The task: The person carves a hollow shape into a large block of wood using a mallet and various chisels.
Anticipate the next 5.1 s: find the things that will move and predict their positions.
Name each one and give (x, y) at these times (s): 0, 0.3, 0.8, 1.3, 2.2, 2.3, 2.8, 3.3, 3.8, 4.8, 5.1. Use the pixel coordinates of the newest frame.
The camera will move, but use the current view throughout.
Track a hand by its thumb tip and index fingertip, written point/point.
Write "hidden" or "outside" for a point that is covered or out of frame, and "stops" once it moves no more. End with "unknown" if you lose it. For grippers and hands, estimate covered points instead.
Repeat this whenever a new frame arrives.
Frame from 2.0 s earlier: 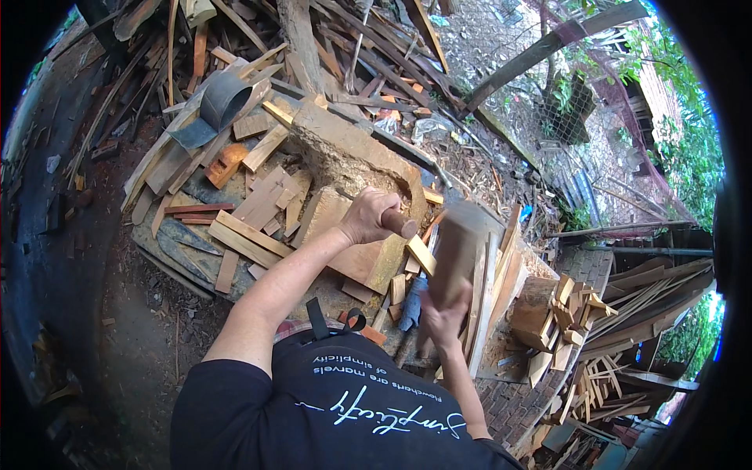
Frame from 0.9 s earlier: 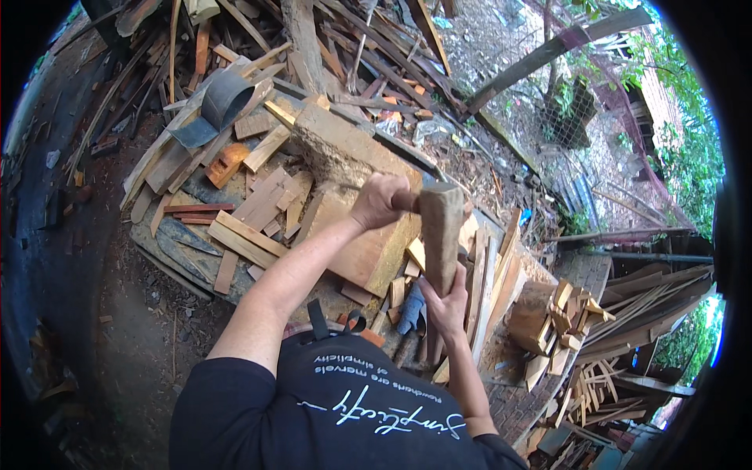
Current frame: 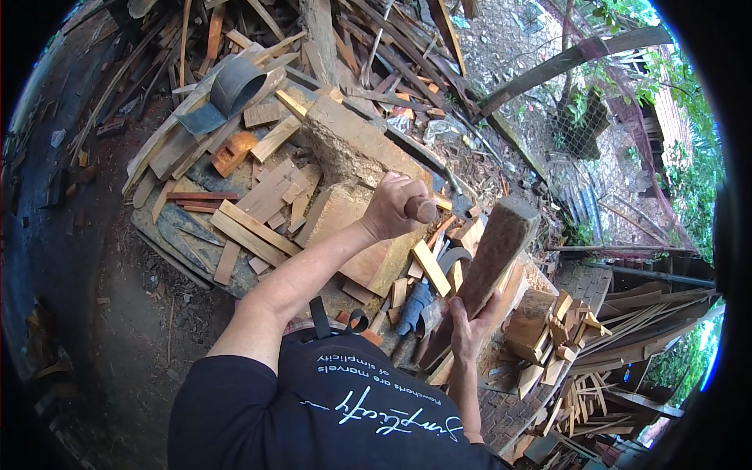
wooden-handled chisel: (405, 204) (406, 199) (397, 193) (371, 198) (375, 143) (376, 146) (378, 152) (379, 145) (378, 161) (394, 195) (366, 132)
wooden club mallet: (486, 270) (499, 268) (450, 249) (475, 255) (489, 254) (485, 254) (434, 209) (446, 178) (507, 174) (468, 239) (473, 206)
left hand: (434, 203)/(419, 202) (434, 197)/(417, 194) (420, 192)/(409, 185) (399, 193)/(383, 191) (413, 150)/(397, 147) (415, 156)/(397, 152) (410, 162)/(407, 152) (404, 157)/(398, 147) (401, 174)/(393, 167) (423, 195)/(405, 192) (399, 135)/(384, 137)
right hand: (453, 300)/(483, 280) (464, 301)/(496, 280) (430, 281)/(458, 255) (444, 289)/(472, 271) (457, 288)/(480, 270) (455, 286)/(478, 268) (429, 247)/(461, 214) (435, 215)/(461, 189) (453, 222)/(488, 196) (453, 272)/(469, 255) (460, 241)/(477, 224)

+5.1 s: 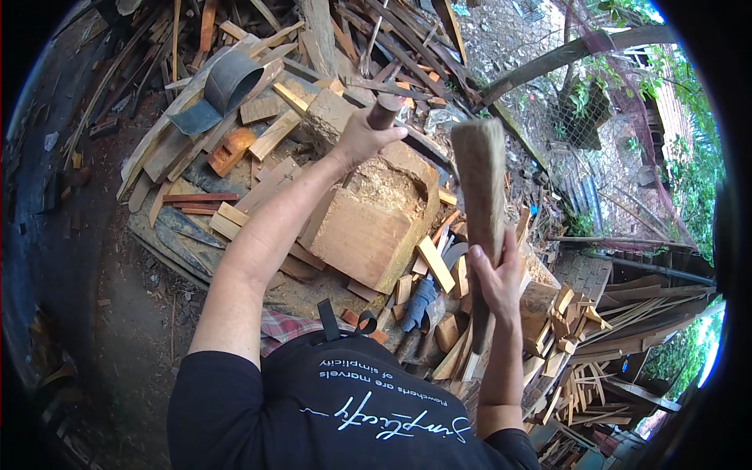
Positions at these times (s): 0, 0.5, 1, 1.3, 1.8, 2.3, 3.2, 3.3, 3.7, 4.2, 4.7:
wooden-handled chisel: (372, 129) (365, 138) (368, 141) (343, 194) (411, 199) (405, 194) (398, 175) (396, 175) (397, 173) (396, 177) (409, 171)
wooden club mallet: (484, 209) (467, 145) (516, 171) (472, 186) (511, 232) (528, 241) (459, 229) (502, 229) (503, 224) (498, 239) (518, 248)
left hand: (408, 133)/(391, 135) (397, 145)/(387, 140) (394, 151)/(383, 145) (361, 195)/(360, 189) (444, 202)/(430, 197) (434, 195)/(422, 189) (422, 169)/(410, 166) (420, 171)/(409, 166) (416, 171)/(408, 167) (416, 175)/(407, 169) (420, 166)/(415, 164)
right hand: (472, 246)/(487, 227) (448, 197)/(476, 164) (446, 224)/(490, 187) (443, 241)/(479, 204) (470, 274)/(499, 251) (475, 287)/(514, 261) (442, 261)/(468, 239) (467, 264)/(492, 248) (464, 256)/(489, 244) (460, 265)/(481, 253) (454, 255)/(486, 239)

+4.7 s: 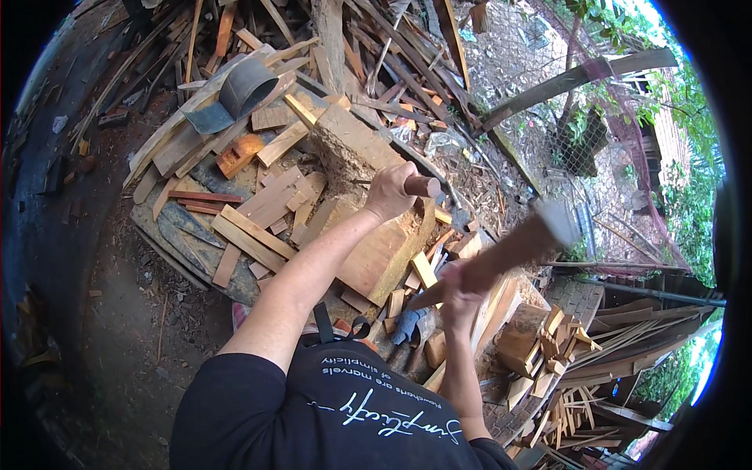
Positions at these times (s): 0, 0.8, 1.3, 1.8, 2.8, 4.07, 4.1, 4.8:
wooden-handled chisel: (401, 186) (397, 180) (395, 180) (390, 203) (395, 180) (405, 191) (409, 195) (397, 196)
wooden club mallet: (503, 258) (451, 232) (489, 230) (500, 246) (532, 261) (511, 198) (505, 201) (551, 258)
left hand: (412, 181)/(407, 179) (409, 178)/(410, 176) (404, 177)/(404, 175) (401, 204)/(404, 200) (412, 179)/(405, 173) (423, 184)/(414, 186) (425, 185)/(415, 187) (417, 198)/(407, 191)
right hand: (441, 265)/(472, 250) (445, 251)/(463, 245) (459, 250)/(481, 243) (465, 267)/(492, 263) (464, 274)/(501, 261) (478, 230)/(503, 217) (474, 234)/(498, 220) (496, 283)/(533, 259)

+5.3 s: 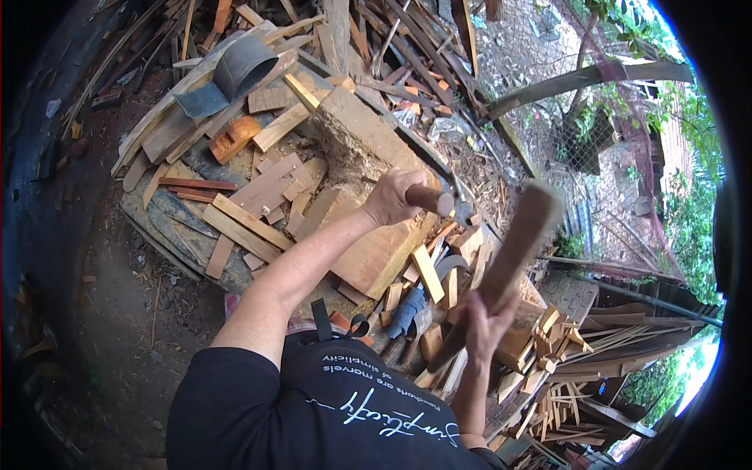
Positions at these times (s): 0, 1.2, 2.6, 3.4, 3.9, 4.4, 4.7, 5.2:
wooden-handled chisel: (409, 194) (405, 189) (416, 193) (406, 188) (404, 190) (390, 192) (401, 196) (403, 188)
wooden club mallet: (508, 261) (496, 255) (460, 255) (480, 267) (483, 260) (444, 272) (463, 272) (468, 256)
left hand: (428, 198)/(420, 190) (421, 192)/(416, 191) (420, 199)/(424, 193) (433, 197)/(421, 186) (422, 195)/(416, 189) (416, 190)/(402, 188) (435, 198)/(418, 195) (438, 189)/(420, 185)
right hand: (472, 292)/(495, 281) (469, 282)/(489, 273) (443, 276)/(465, 270) (454, 298)/(482, 283) (453, 285)/(475, 276) (421, 302)/(446, 283) (431, 303)/(460, 285) (434, 297)/(461, 278)

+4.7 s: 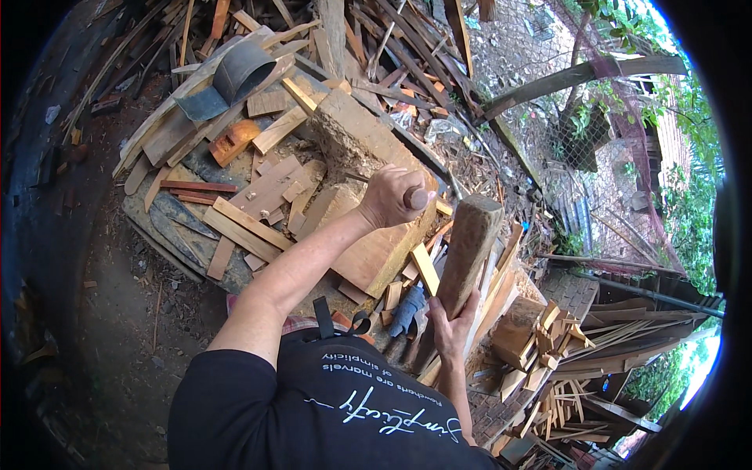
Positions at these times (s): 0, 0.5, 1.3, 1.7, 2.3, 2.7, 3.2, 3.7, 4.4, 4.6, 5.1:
wooden-handled chisel: (399, 194) (401, 185) (402, 182) (408, 185) (413, 187) (400, 170) (362, 172) (397, 176) (394, 157) (394, 152) (395, 176)
wooden club mallet: (462, 268) (466, 252) (542, 291) (548, 273) (539, 263) (535, 249) (488, 222) (532, 237) (453, 208) (534, 199) (484, 213)
left hand: (433, 195)/(416, 192) (435, 186)/(418, 182) (427, 188)/(415, 181) (427, 189)/(416, 184) (443, 185)/(425, 185) (429, 164)/(413, 163) (387, 161)/(374, 167) (426, 166)/(411, 167) (419, 150)/(406, 150) (417, 141)/(407, 142) (418, 164)/(408, 168)
right hand: (431, 299)/(459, 281) (434, 292)/(460, 274) (468, 295)/(494, 280) (482, 283)/(511, 264) (490, 293)/(526, 276) (485, 286)/(522, 269) (454, 262)/(486, 243) (475, 280)/(517, 261) (438, 244)/(467, 219) (477, 242)/(506, 223) (455, 257)/(485, 235)

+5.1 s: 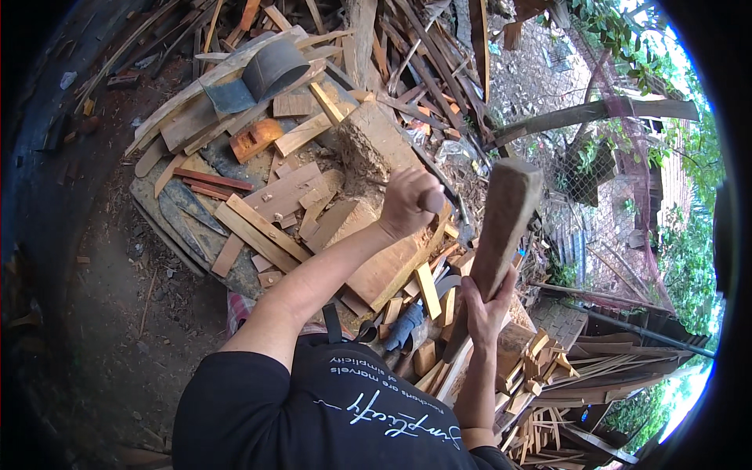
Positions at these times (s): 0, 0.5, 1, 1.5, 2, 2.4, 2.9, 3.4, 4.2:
wooden-handled chisel: (416, 196) (421, 187) (429, 202) (416, 197) (414, 198) (421, 189) (419, 186) (398, 200) (437, 227)
wooden club mallet: (495, 241) (556, 291) (529, 267) (459, 256) (466, 258) (490, 255) (529, 265) (476, 259) (476, 301)
left hand: (439, 188)/(430, 190) (445, 178)/(435, 177) (452, 201)/(439, 199) (443, 201)/(435, 197) (435, 197)/(427, 193) (437, 190)/(434, 188) (434, 186)/(432, 182) (417, 199)/(412, 196) (460, 231)/(450, 229)
right hand: (464, 280)/(493, 261) (480, 301)/(511, 287) (479, 302)/(518, 284) (451, 296)/(476, 278) (447, 288)/(475, 270) (470, 280)/(491, 270) (487, 281)/(508, 271) (447, 291)/(476, 273) (452, 320)/(469, 311)

